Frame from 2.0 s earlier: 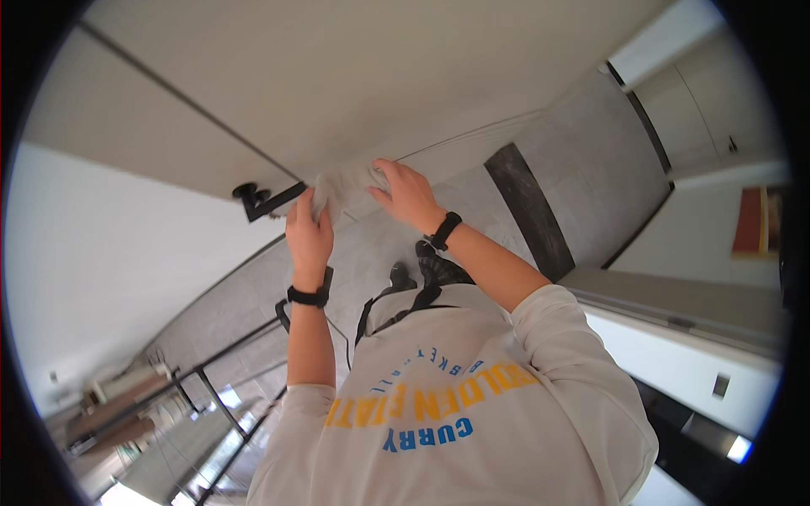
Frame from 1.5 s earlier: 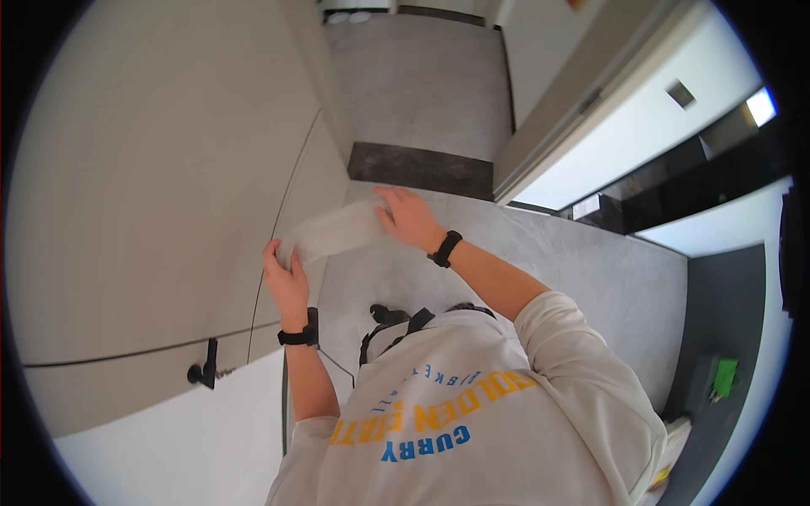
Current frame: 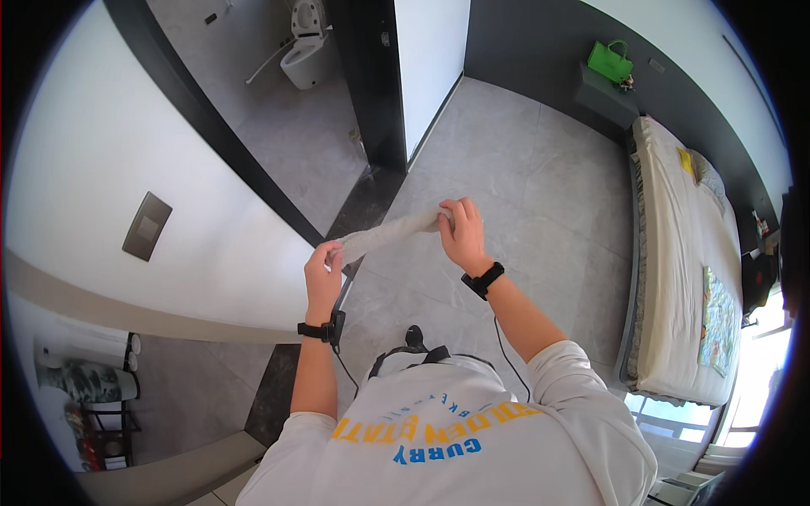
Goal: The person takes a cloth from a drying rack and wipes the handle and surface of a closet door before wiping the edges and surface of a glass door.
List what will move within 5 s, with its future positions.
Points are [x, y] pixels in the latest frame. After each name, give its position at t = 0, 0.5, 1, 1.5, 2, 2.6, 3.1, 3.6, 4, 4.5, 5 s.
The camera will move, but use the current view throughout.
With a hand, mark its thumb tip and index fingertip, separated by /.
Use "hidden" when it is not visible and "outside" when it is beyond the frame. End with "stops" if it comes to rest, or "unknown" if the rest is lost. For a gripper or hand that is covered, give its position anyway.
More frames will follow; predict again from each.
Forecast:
light grey cloth: [390, 231] [391, 167] [391, 91] [389, 31] outside [382, 6] outside outside outside outside outside
left hand: [341, 254]/[339, 247] [345, 177]/[340, 177] [351, 104]/[353, 100] [366, 37]/[353, 31] [373, 0]/outside [378, 10]/outside outside outside outside outside outside
right hand: [444, 217]/[444, 207] [436, 154]/[440, 147] [434, 89]/[429, 87] [419, 40]/[417, 30] [387, 4]/outside [391, 19]/[400, 7] outside outside [406, 6]/outside outside outside

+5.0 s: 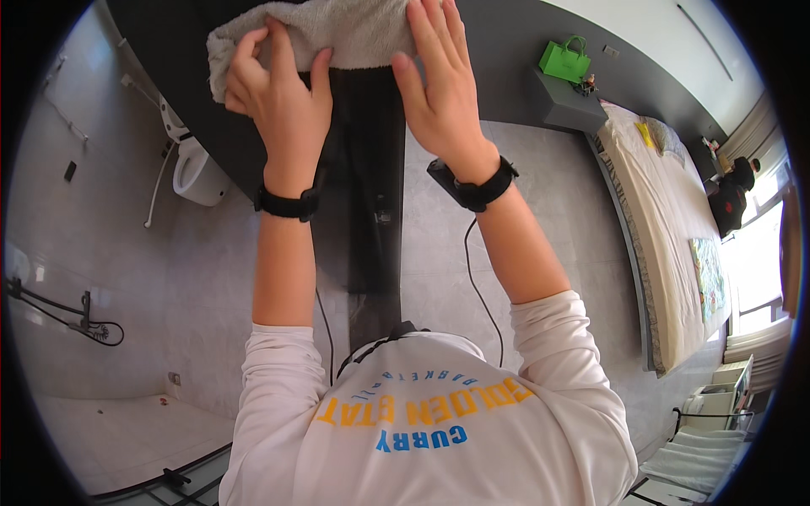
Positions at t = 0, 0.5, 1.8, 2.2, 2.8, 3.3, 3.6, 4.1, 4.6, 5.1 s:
light grey cloth: [335, 32] [340, 67] [361, 138] [361, 142] [382, 224] [327, 171] [306, 199] [309, 207] [295, 169] [307, 181]
left hand: [329, 51]/[284, 16] [309, 61]/[290, 31] [346, 145]/[329, 108] [331, 140]/[318, 112] [365, 231]/[364, 222] [293, 163]/[279, 147] [284, 200]/[274, 184] [284, 206]/[273, 192] [262, 165]/[227, 149] [286, 185]/[269, 161]
right hand: [398, 57]/[414, 1] [395, 34]/outside [400, 153]/[412, 136] [393, 141]/[390, 129] [408, 216]/[412, 206] [366, 172]/[368, 163] [321, 197]/[326, 182] [331, 216]/[330, 190] [333, 174]/[332, 160] [352, 180]/[385, 156]

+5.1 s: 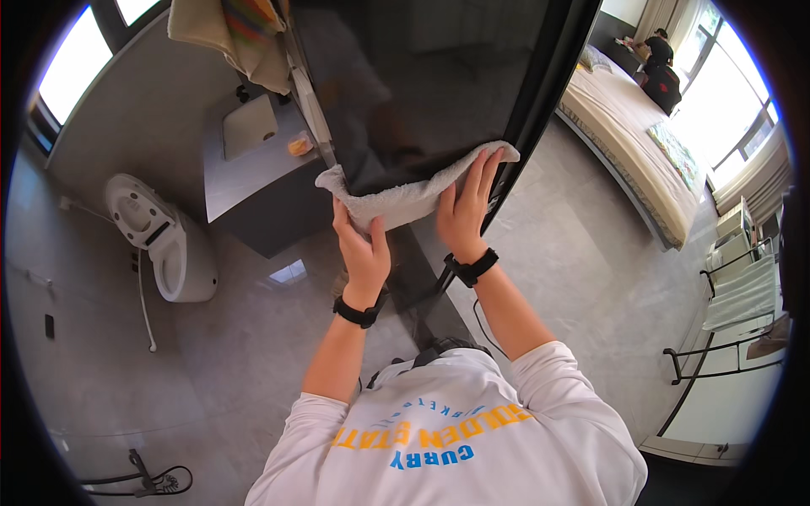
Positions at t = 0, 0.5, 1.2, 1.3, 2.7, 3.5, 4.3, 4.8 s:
light grey cloth: [408, 201] [387, 169] [392, 149] [385, 151] [404, 128] [416, 186] [401, 94] [410, 219]
left hand: [381, 216]/[348, 197] [350, 181]/[309, 153] [363, 182]/[345, 143] [363, 184]/[347, 146] [379, 94]/[310, 28] [398, 204]/[369, 165] [379, 86]/[371, 8] [406, 225]/[373, 175]
right hand: [449, 185]/[485, 150] [392, 153]/[426, 93] [414, 63]/[476, 6] [399, 65]/[459, 2] [439, 137]/[489, 100] [466, 146]/[508, 119] [415, 87]/[475, 29] [459, 179]/[509, 153]

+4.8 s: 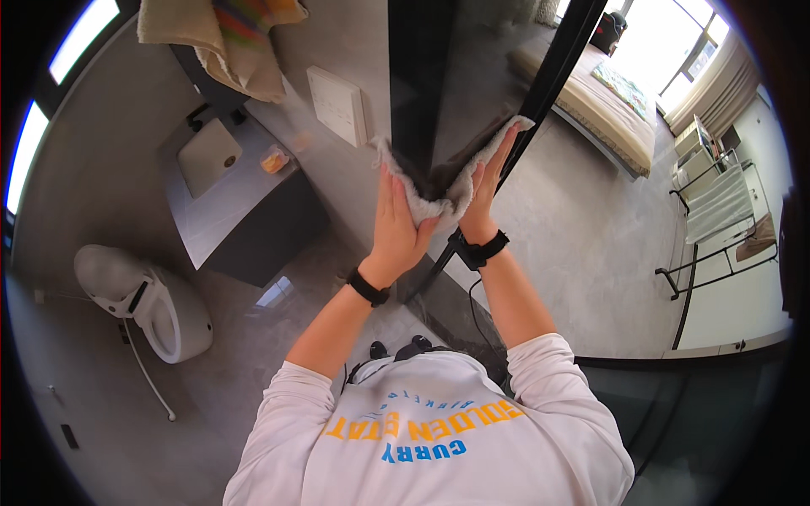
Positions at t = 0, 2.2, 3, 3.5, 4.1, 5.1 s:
light grey cloth: [440, 210] [411, 232] [415, 239] [417, 227] [410, 241] [405, 255]
left hand: [433, 216]/[397, 174] [391, 227]/[374, 187] [391, 232]/[371, 198] [390, 226]/[360, 192] [393, 258]/[369, 229] [382, 263]/[363, 239]
right hand: [480, 162]/[515, 128] [446, 184]/[482, 157] [448, 207]/[479, 180] [459, 165]/[498, 144] [451, 193]/[479, 174] [434, 226]/[454, 202]

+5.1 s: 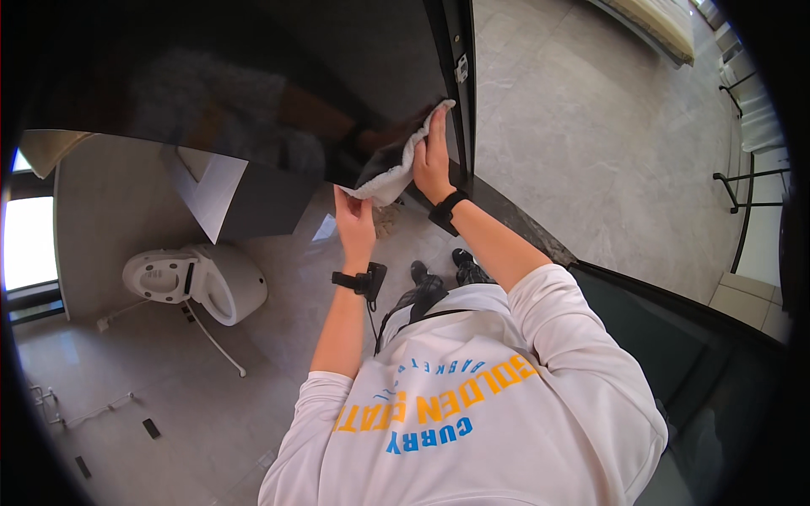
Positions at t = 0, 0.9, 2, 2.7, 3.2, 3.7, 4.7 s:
light grey cloth: [391, 181] [383, 172] [384, 183] [307, 160] [377, 172] [336, 168] [327, 129]
left hand: [368, 196]/[343, 175] [369, 193]/[345, 183] [363, 191]/[350, 165] [299, 156]/[275, 103] [361, 170]/[346, 142] [330, 157]/[298, 121] [282, 109]/[302, 87]
right hand: [421, 141]/[439, 109] [416, 119]/[440, 88] [415, 154]/[435, 122] [309, 117]/[335, 41] [413, 130]/[443, 99] [348, 135]/[374, 79] [336, 92]/[354, 27]

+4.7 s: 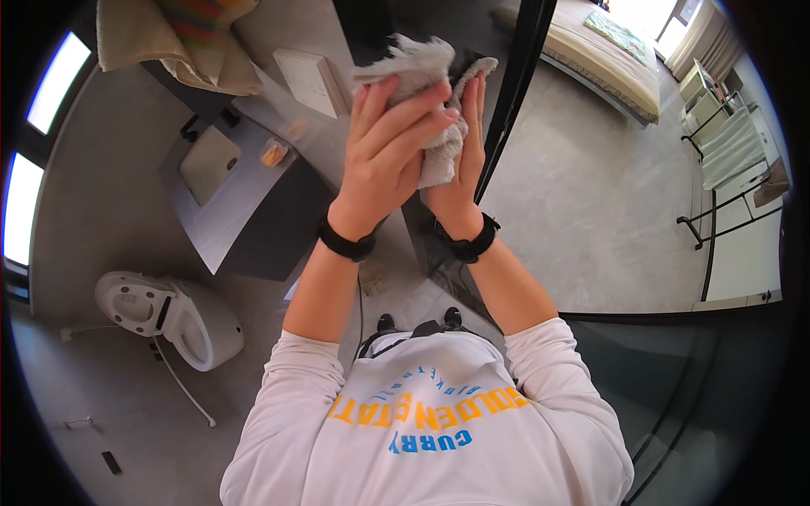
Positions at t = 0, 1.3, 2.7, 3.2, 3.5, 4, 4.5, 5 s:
light grey cloth: [440, 152] [405, 176] [372, 123] [420, 176] [414, 200] [394, 182] [379, 157] [388, 181]
left hand: [407, 125]/[443, 111] [373, 155]/[362, 138] [353, 80]/[311, 41] [415, 176]/[388, 124] [403, 189]/[366, 149] [364, 150]/[323, 123] [342, 129]/[322, 108] [336, 136]/[333, 128]
right hand: [448, 125]/[471, 81] [437, 187]/[490, 164] [414, 119]/[488, 79] [440, 169]/[489, 120] [450, 180]/[486, 147] [417, 189]/[446, 166] [445, 188]/[480, 163] [450, 201]/[496, 207]

